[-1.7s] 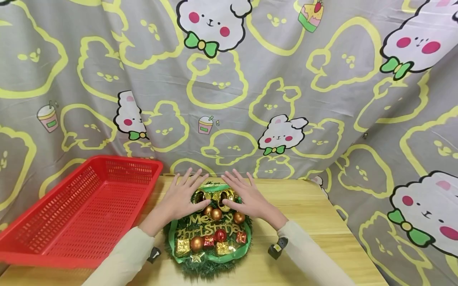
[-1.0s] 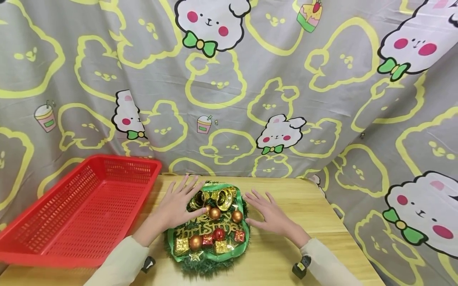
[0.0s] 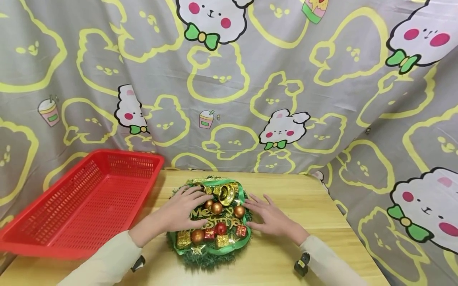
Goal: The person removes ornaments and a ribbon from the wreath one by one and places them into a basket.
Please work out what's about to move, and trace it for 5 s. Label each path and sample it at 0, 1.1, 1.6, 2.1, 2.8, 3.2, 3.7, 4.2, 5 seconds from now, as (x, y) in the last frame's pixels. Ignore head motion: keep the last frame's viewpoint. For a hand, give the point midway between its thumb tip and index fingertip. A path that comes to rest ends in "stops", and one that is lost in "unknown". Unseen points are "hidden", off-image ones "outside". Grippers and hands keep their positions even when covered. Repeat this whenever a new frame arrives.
copper ball ornament: (197, 237) (197, 237) (197, 236) (197, 235) (197, 235) (196, 234) (197, 235) (197, 233) (192, 207)
left hand: (210, 210) (201, 241) (200, 240) (200, 239) (199, 239) (199, 239) (200, 239) (199, 237) (195, 210)

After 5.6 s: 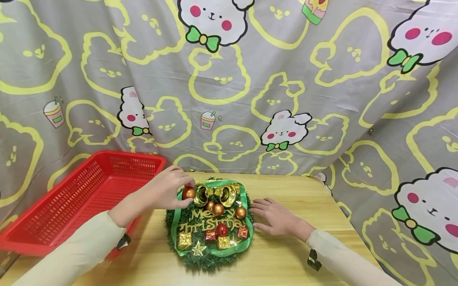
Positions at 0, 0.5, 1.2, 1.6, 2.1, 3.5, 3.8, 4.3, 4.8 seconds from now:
copper ball ornament: (189, 193) (176, 171) (141, 154) (126, 160) (115, 168) (115, 179) stops
left hand: (191, 195) (178, 173) (143, 154) (126, 161) (115, 170) (114, 179) (114, 179) (114, 177) (119, 165)

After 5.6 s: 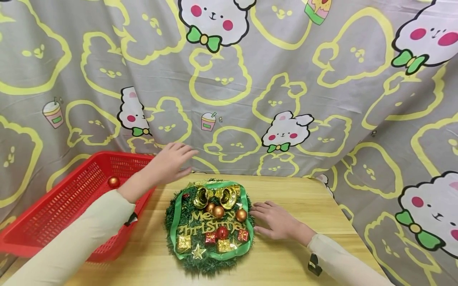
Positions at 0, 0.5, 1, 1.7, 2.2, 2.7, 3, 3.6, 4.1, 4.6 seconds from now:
shiny red ball ornament: (223, 233) (223, 233) (223, 233) (223, 233) (222, 232) (221, 231) (221, 227) (216, 219) (211, 214) (208, 211)
left hand: (196, 162) (226, 199) (227, 225) (224, 236) (225, 235) (224, 233) (223, 229) (218, 222) (213, 216) (210, 214)

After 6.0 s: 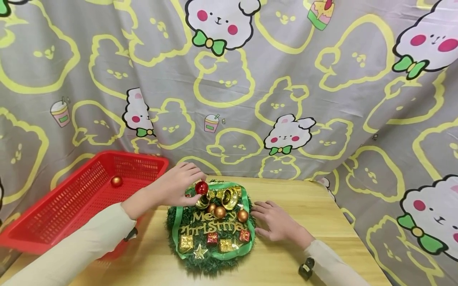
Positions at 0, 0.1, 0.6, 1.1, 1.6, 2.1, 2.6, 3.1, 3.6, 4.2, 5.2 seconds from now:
shiny red ball ornament: (202, 188) (200, 185) (187, 170) (159, 155) (142, 154) (137, 164) (133, 171) (132, 177) (133, 179) (139, 180) (139, 180)
left hand: (202, 189) (201, 187) (186, 172) (157, 157) (139, 156) (134, 166) (131, 175) (130, 179) (130, 180) (131, 180) (142, 164)

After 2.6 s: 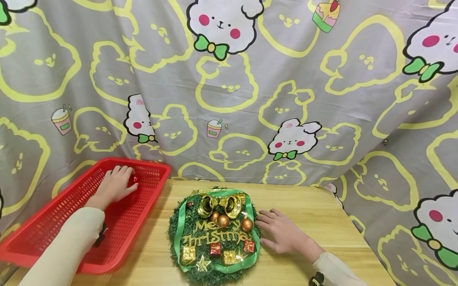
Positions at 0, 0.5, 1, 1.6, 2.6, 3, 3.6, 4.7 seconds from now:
shiny red ball ornament: (134, 179) (133, 184) (134, 186) (140, 187) stops
left hand: (133, 181) (131, 186) (132, 187) (132, 186) (143, 171) (170, 160) (226, 181) (252, 220)

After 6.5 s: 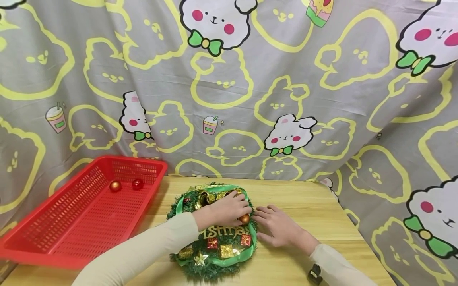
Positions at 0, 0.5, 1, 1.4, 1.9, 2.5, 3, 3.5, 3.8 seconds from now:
copper ball ornament: (245, 218) (244, 218) (243, 214) (242, 209) (234, 198) (207, 174) (179, 162) (154, 159) (140, 161)
left hand: (246, 220) (246, 219) (246, 216) (244, 211) (236, 200) (208, 175) (178, 163) (151, 160) (138, 162)

